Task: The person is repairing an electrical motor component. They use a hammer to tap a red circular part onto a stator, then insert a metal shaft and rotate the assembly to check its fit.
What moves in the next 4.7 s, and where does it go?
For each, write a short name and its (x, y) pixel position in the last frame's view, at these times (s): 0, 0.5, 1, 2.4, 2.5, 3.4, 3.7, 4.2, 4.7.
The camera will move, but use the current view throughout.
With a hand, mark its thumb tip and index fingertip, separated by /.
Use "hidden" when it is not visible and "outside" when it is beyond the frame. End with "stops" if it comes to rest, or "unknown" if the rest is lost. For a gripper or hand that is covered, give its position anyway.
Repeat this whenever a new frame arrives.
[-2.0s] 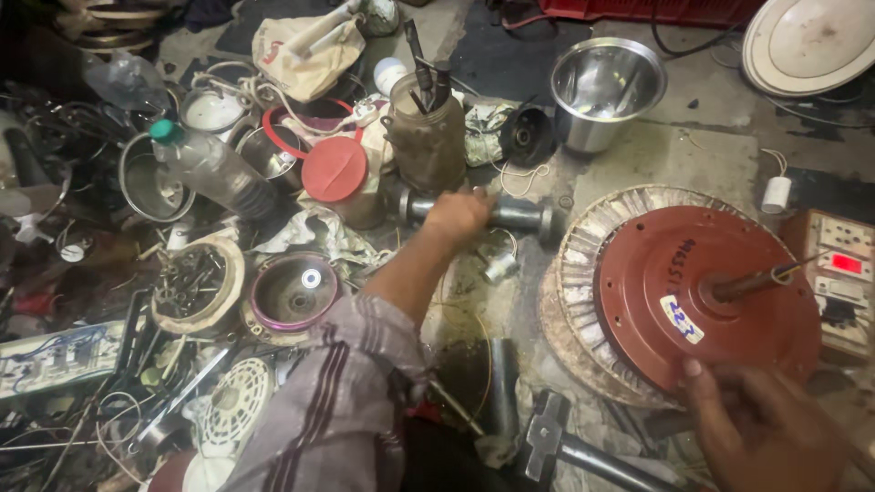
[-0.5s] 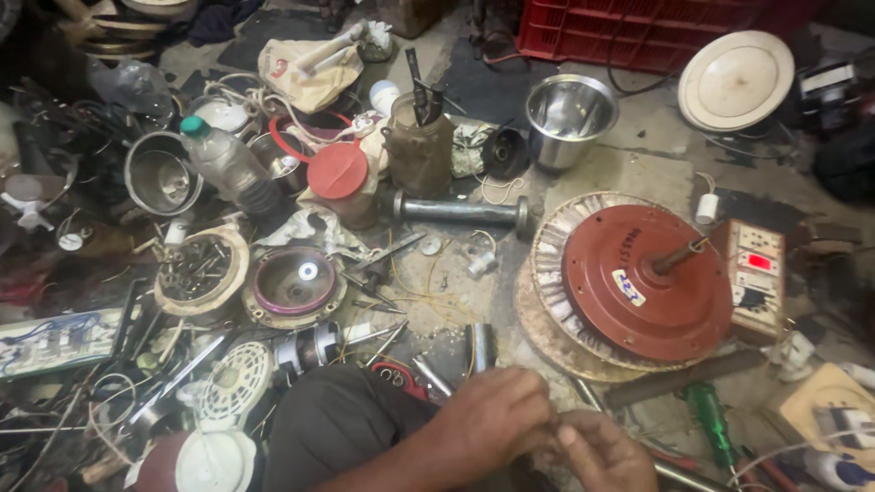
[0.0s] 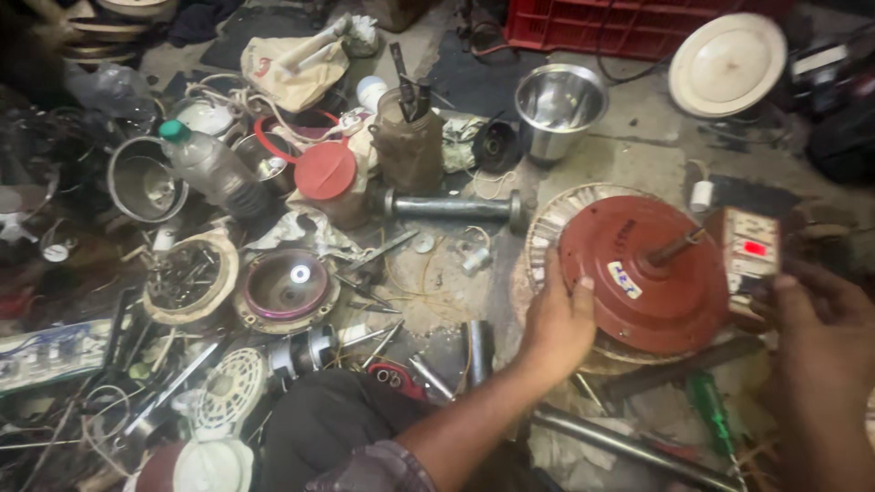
red round fan motor housing: (643, 273) (635, 270) (637, 266) (645, 274) (643, 275) (644, 273) (623, 280) (646, 266) (623, 274)
left hand: (587, 281)/(552, 243) (555, 238)/(557, 222) (566, 238)/(559, 218) (445, 293)/(431, 282) (444, 289)/(433, 282) (430, 272)/(434, 266) (456, 258)/(456, 247) (588, 309)/(575, 294) (553, 229)/(546, 225)
right hand: (783, 288)/(789, 277) (743, 305)/(743, 293) (716, 312)/(718, 300) (668, 352)/(683, 347) (666, 352)/(682, 346) (666, 353)/(682, 351) (644, 351)/(665, 342) (653, 333)/(663, 321) (731, 281)/(739, 269)

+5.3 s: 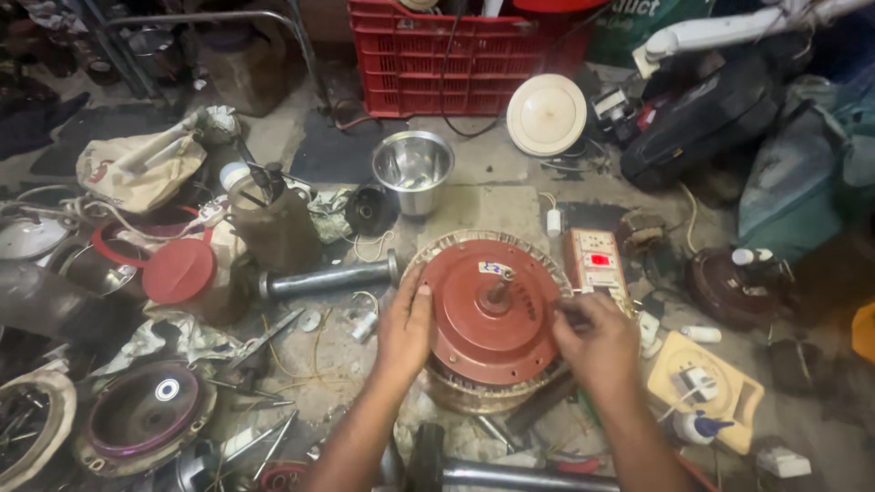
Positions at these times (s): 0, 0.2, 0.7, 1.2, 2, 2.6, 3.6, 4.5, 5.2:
red round fan motor housing: (489, 310) (488, 308) (490, 308) (492, 305) (496, 305) (499, 310) (468, 325) (481, 318) (477, 306)
left hand: (423, 286)/(420, 262) (421, 287)/(419, 263) (422, 287)/(421, 264) (422, 286)/(420, 264) (296, 356)/(302, 342) (323, 363)/(327, 355) (402, 352)/(415, 333) (423, 329)/(398, 299) (406, 273)/(411, 265)
right hand: (562, 312)/(562, 301) (561, 316)/(559, 302) (560, 314)/(559, 302) (557, 312)/(562, 304) (566, 311)/(568, 301) (565, 312)/(572, 308) (442, 380)/(456, 368) (521, 273)/(541, 267) (547, 307)/(546, 292)

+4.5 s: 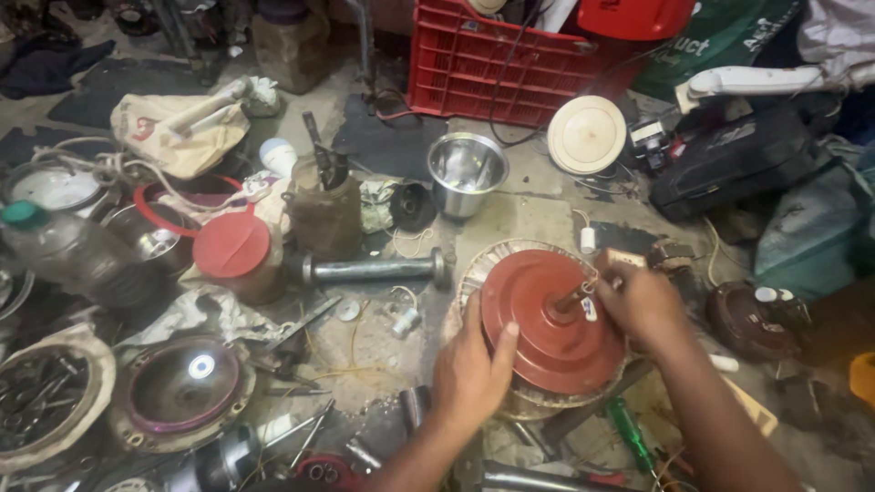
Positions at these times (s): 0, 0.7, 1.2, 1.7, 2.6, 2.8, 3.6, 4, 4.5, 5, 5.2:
red round fan motor housing: (554, 321) (550, 310) (548, 308) (548, 307) (559, 309) (558, 309) (577, 306) (577, 306) (561, 312) (563, 303) (557, 307)
left hand: (505, 326)/(472, 295) (482, 269)/(479, 263) (480, 267)/(482, 264) (474, 271)/(477, 268) (472, 323)/(469, 302) (508, 329)/(503, 320) (609, 308)/(606, 301) (625, 319)/(629, 300) (508, 316)/(479, 297) (504, 287)/(492, 263) (494, 289)/(481, 269)
right hand: (587, 282)/(602, 278) (616, 317)/(615, 304) (615, 319)/(613, 299) (618, 314)/(615, 300) (625, 313)/(629, 299) (628, 311)/(625, 297) (633, 329)/(632, 319) (624, 321)/(622, 302) (632, 311)/(629, 301) (623, 321)/(624, 303) (622, 324)/(620, 309)

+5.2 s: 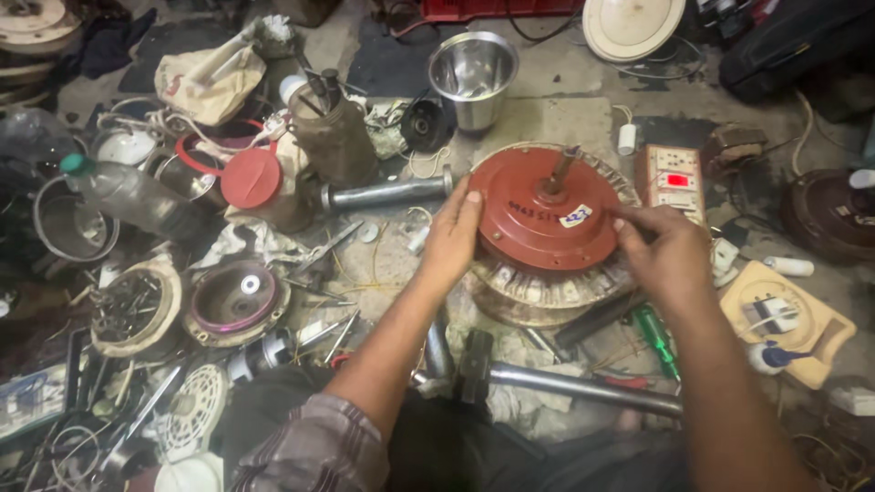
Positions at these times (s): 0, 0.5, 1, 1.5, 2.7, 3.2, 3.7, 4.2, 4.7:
red round fan motor housing: (544, 210) (548, 211) (543, 212) (541, 214) (549, 210) (537, 219) (550, 209) (550, 215) (561, 208)
left hand: (474, 195)/(470, 177) (478, 205)/(469, 177) (475, 208)/(466, 177) (472, 207)/(466, 177) (532, 351)/(520, 339) (514, 375)/(525, 365) (211, 59)/(199, 55) (335, 142)/(318, 117) (592, 184)/(586, 158)
right hand: (619, 225)/(619, 208) (619, 233)/(619, 217) (613, 234)/(620, 220) (617, 234)/(625, 227) (616, 219)/(619, 217) (602, 232)/(609, 225) (612, 230)/(621, 222) (619, 236)/(624, 231) (626, 231)/(631, 226)

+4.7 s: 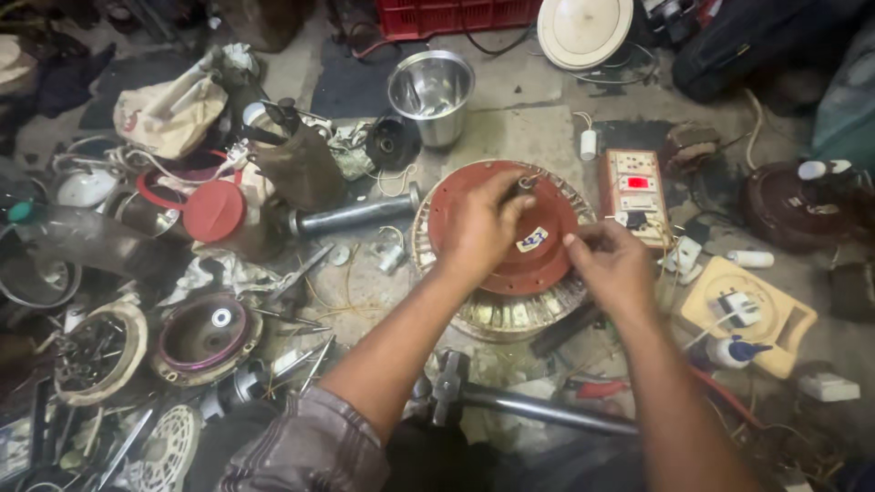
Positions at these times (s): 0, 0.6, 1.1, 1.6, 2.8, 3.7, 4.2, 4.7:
red round fan motor housing: (506, 228) (510, 224) (409, 294) (306, 333) (426, 241) (513, 250) (484, 252) (476, 252)
steel-handled hammer: hidden hidden (500, 420) (461, 369) (519, 396) (508, 388) stops
green-handled screwdriver: (628, 353) (628, 353) (628, 353) (628, 353) (628, 353) (628, 353) (628, 353) (600, 322)
left hand: (529, 204)/(522, 179) (539, 208)/(503, 162) (388, 256)/(404, 230) (315, 314)/(350, 290) (394, 206)/(392, 183) (536, 230)/(499, 183) (501, 228)/(508, 206) (501, 251)/(462, 203)
right hand: (572, 245)/(577, 240) (585, 241)/(592, 255) (509, 402)/(502, 389) (501, 394)/(496, 346) (484, 395)/(491, 376) (555, 327)/(562, 302) (522, 377)/(527, 362) (605, 343)/(614, 327)

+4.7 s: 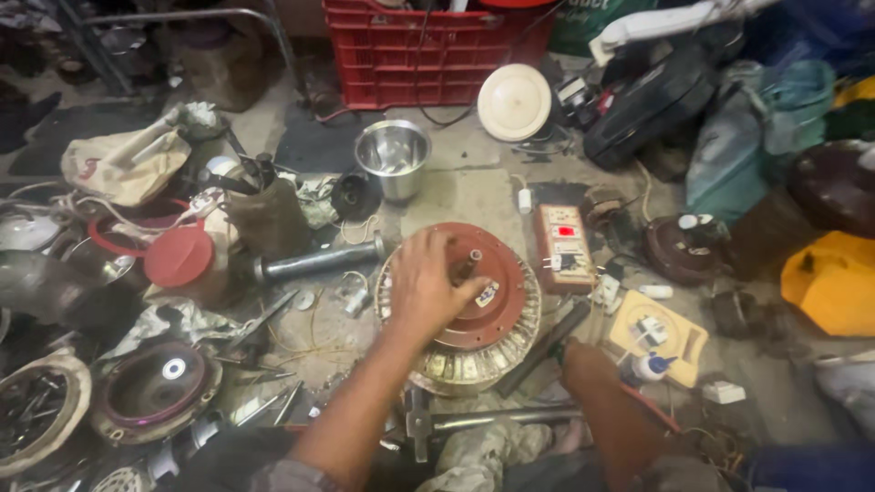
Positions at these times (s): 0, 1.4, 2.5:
green-handled screwdriver: (559, 353) (656, 240) (607, 202)
right hand: (567, 370)/(573, 355) (671, 250)/(761, 196) (627, 177)/(658, 116)

